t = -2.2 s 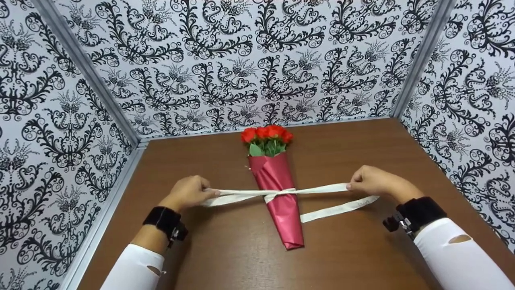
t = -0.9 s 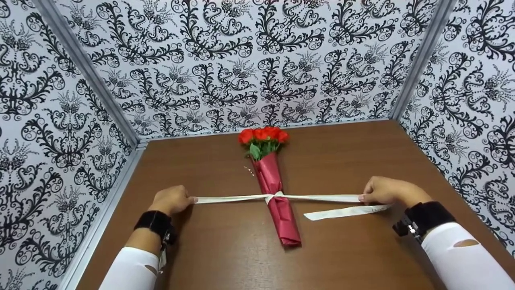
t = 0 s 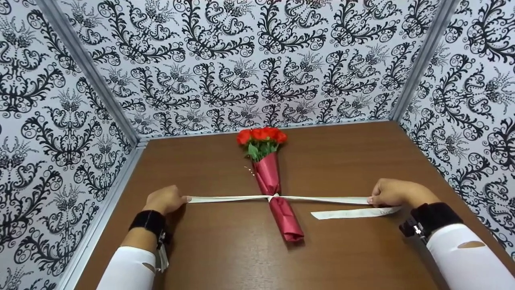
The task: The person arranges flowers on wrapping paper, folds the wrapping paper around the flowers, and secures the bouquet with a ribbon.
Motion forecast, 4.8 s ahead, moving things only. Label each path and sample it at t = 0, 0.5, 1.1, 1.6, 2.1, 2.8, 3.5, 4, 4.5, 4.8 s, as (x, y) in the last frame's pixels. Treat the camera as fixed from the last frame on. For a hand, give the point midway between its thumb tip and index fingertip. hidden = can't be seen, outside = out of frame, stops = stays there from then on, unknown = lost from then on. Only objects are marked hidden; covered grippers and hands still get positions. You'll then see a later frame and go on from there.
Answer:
cream ribbon: (274, 197) (274, 197) (275, 197) (272, 197) (271, 197) (271, 196) (263, 197) stops
red rose bouquet in red wrapping paper: (270, 183) (269, 182) (270, 183) (267, 182) (267, 182) (267, 182) (261, 183) stops
left hand: (185, 204) (184, 204) (183, 205) (189, 198) (229, 199) (235, 203) (215, 187) (212, 175) (233, 176) (243, 181)
right hand: (377, 207) (379, 205) (382, 206) (370, 197) (349, 182) (323, 189) (328, 191) (340, 185) (322, 167) (297, 155)

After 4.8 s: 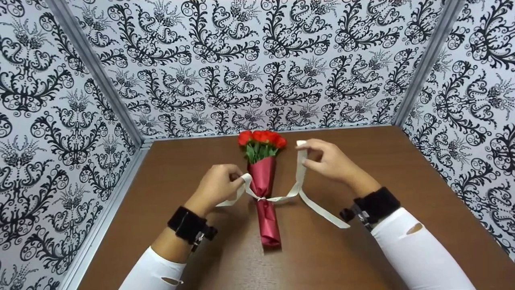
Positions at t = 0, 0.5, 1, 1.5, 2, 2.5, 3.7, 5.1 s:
cream ribbon: (263, 199) (267, 195) (264, 194) (265, 197) (265, 198) (263, 197) (264, 191) (260, 183)
left hand: (246, 183) (257, 192) (255, 192) (255, 192) (255, 183) (259, 179) (266, 176) (230, 188)
right hand: (300, 157) (249, 131) (220, 127) (231, 126) (268, 169) (261, 180) (266, 174) (268, 170)

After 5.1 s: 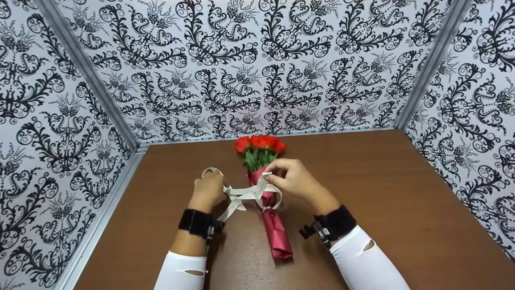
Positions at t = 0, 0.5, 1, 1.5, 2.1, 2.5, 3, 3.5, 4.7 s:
cream ribbon: (257, 192) (260, 192) (262, 192) (270, 187) (269, 187) (270, 211) (262, 201) stops
left hand: (227, 196) (220, 195) (227, 194) (272, 209) (289, 227) (275, 199) (264, 186) (266, 186) (261, 189)

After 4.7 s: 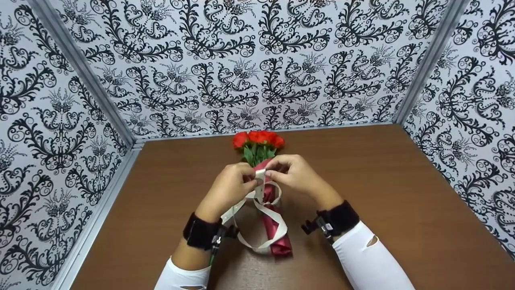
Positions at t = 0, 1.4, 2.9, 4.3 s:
right hand: (267, 175) (273, 197) (269, 198) (269, 192)

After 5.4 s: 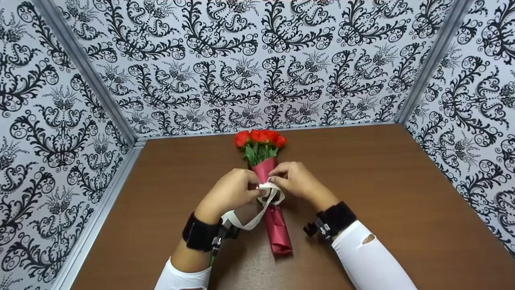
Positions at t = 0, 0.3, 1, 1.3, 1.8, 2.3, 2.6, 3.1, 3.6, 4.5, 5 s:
cream ribbon: (266, 193) (273, 197) (265, 198) (264, 198) (264, 198) (265, 198) (266, 198) (264, 201) (264, 204) (264, 199) (268, 201)
right hand: (271, 181) (274, 177) (272, 179) (272, 180) (270, 173) (269, 174) (269, 178) (279, 211) (278, 222) (304, 218) (323, 226)

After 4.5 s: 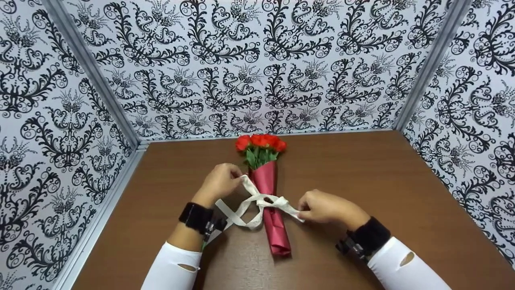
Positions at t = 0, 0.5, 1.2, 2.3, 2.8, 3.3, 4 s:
left hand: (245, 182) (230, 187) unknown
right hand: (303, 220) (321, 229) (327, 231) (332, 230) (331, 227) (327, 222) (279, 210)

